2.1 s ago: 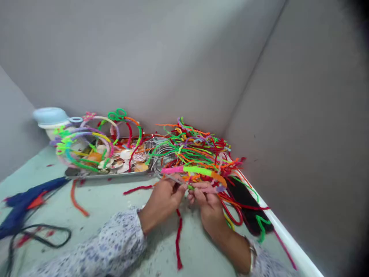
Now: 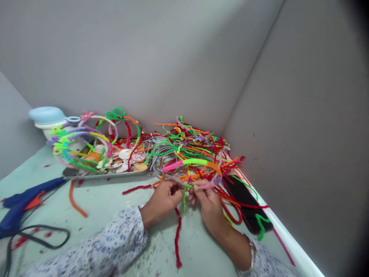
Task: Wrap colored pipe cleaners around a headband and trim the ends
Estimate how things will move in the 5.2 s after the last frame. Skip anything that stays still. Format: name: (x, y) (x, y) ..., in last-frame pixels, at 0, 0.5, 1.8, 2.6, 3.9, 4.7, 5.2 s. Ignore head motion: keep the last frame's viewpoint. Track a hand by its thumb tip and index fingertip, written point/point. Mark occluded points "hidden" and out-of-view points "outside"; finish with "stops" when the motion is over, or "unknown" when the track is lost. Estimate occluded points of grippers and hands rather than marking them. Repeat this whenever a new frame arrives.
multicolored pipe-cleaner-wrapped headband: (194, 162) (197, 156) (186, 180) (181, 184) (189, 167) (191, 178) (193, 187)
light green pipe cleaner: (185, 197) (189, 196) (187, 190) hidden (186, 187) (188, 187) hidden
left hand: (183, 192)/(190, 193) (186, 188)/(187, 189) (187, 187)/(182, 197) (183, 187)/(177, 194) (183, 186)/(182, 185) (184, 186)/(189, 186) (180, 188)/(189, 187)
right hand: (195, 185)/(192, 186) (195, 185)/(194, 186) (193, 189)/(188, 193) (193, 190)/(188, 196) (194, 184)/(192, 187) stops

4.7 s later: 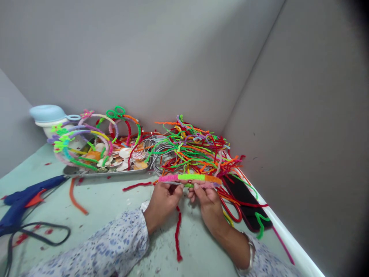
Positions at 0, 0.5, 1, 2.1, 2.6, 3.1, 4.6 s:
multicolored pipe-cleaner-wrapped headband: (191, 177) (193, 186) (192, 184) (192, 178) (191, 174) (189, 169) (186, 169)
light green pipe cleaner: (188, 185) hidden hidden (189, 185) (188, 186) (188, 186) (182, 193)
left hand: (184, 184)/(189, 185) (180, 187)/(189, 186) (181, 186)/(189, 188) (184, 183)/(186, 190) (184, 182)/(186, 190) (183, 183)/(185, 189) (185, 185)/(180, 194)

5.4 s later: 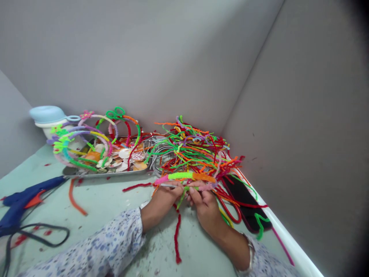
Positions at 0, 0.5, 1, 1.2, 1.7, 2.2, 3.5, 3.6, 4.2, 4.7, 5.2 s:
multicolored pipe-cleaner-wrapped headband: (182, 175) (195, 166) (195, 155) (194, 156) (191, 159) (187, 169) (183, 180) (182, 180) (173, 184) (187, 188) (193, 188)
light green pipe cleaner: (182, 197) (186, 196) (186, 193) (187, 193) (188, 192) (188, 187) (188, 188) (187, 188) (180, 196) hidden hidden
left hand: (182, 189)/(181, 196) (188, 192)/(186, 201) (190, 190)/(190, 191) (191, 190)/(189, 189) (190, 190)/(188, 190) (191, 189)/(185, 191) (184, 185)/(184, 193) (184, 186)/(182, 194) (179, 188)/(172, 195) (187, 189)/(185, 190) (185, 188)/(188, 187)
right hand: (191, 188)/(188, 191) (193, 184)/(192, 191) (194, 183)/(192, 187) (194, 184)/(191, 189) (193, 185)/(191, 192) (193, 185)/(190, 192) (191, 187)/(189, 200) (190, 187)/(189, 201) (188, 194)/(183, 196) (193, 186)/(190, 191) (192, 186)/(190, 194)

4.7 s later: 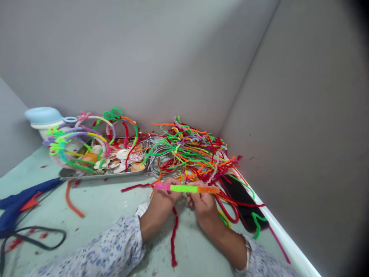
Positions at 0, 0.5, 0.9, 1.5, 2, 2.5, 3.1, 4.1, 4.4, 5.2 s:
multicolored pipe-cleaner-wrapped headband: (184, 189) (190, 188) (191, 188) (191, 185) (193, 187) (192, 184) (189, 177) (185, 172) (186, 179) (192, 184)
light green pipe cleaner: hidden hidden hidden hidden hidden hidden (187, 188) (183, 192) (180, 196) (182, 197)

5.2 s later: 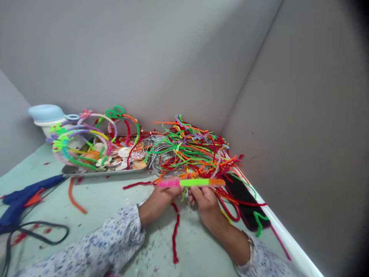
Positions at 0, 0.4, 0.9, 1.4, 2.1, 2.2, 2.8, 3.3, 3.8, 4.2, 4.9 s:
multicolored pipe-cleaner-wrapped headband: (194, 182) (199, 165) (195, 166) (192, 173) (181, 185) (180, 185) (185, 177) (184, 179) (191, 169) (190, 175) (187, 170)
light green pipe cleaner: (183, 195) (186, 189) (189, 187) stops
left hand: (184, 186)/(182, 195) (188, 190)/(194, 194) (186, 188)/(186, 188) (188, 187)/(186, 191) (183, 186)/(180, 189) (182, 186)/(180, 191) (185, 183)/(185, 190) (184, 183)/(181, 191) (185, 184)/(185, 183) (185, 184)/(186, 182) (185, 182)/(187, 185)

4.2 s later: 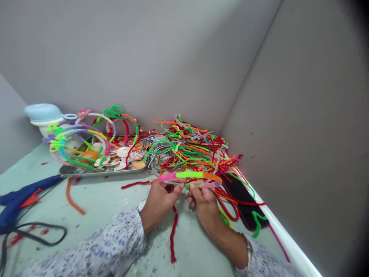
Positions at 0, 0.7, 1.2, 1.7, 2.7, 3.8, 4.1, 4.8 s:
multicolored pipe-cleaner-wrapped headband: (190, 175) (187, 170) (184, 167) stops
left hand: (184, 184)/(186, 182) (184, 182)/(186, 185) (184, 181)/(185, 185) (184, 181)/(184, 188) (183, 184)/(182, 188) (184, 182)/(179, 190) (184, 183)/(176, 192) (182, 186)/(175, 193)

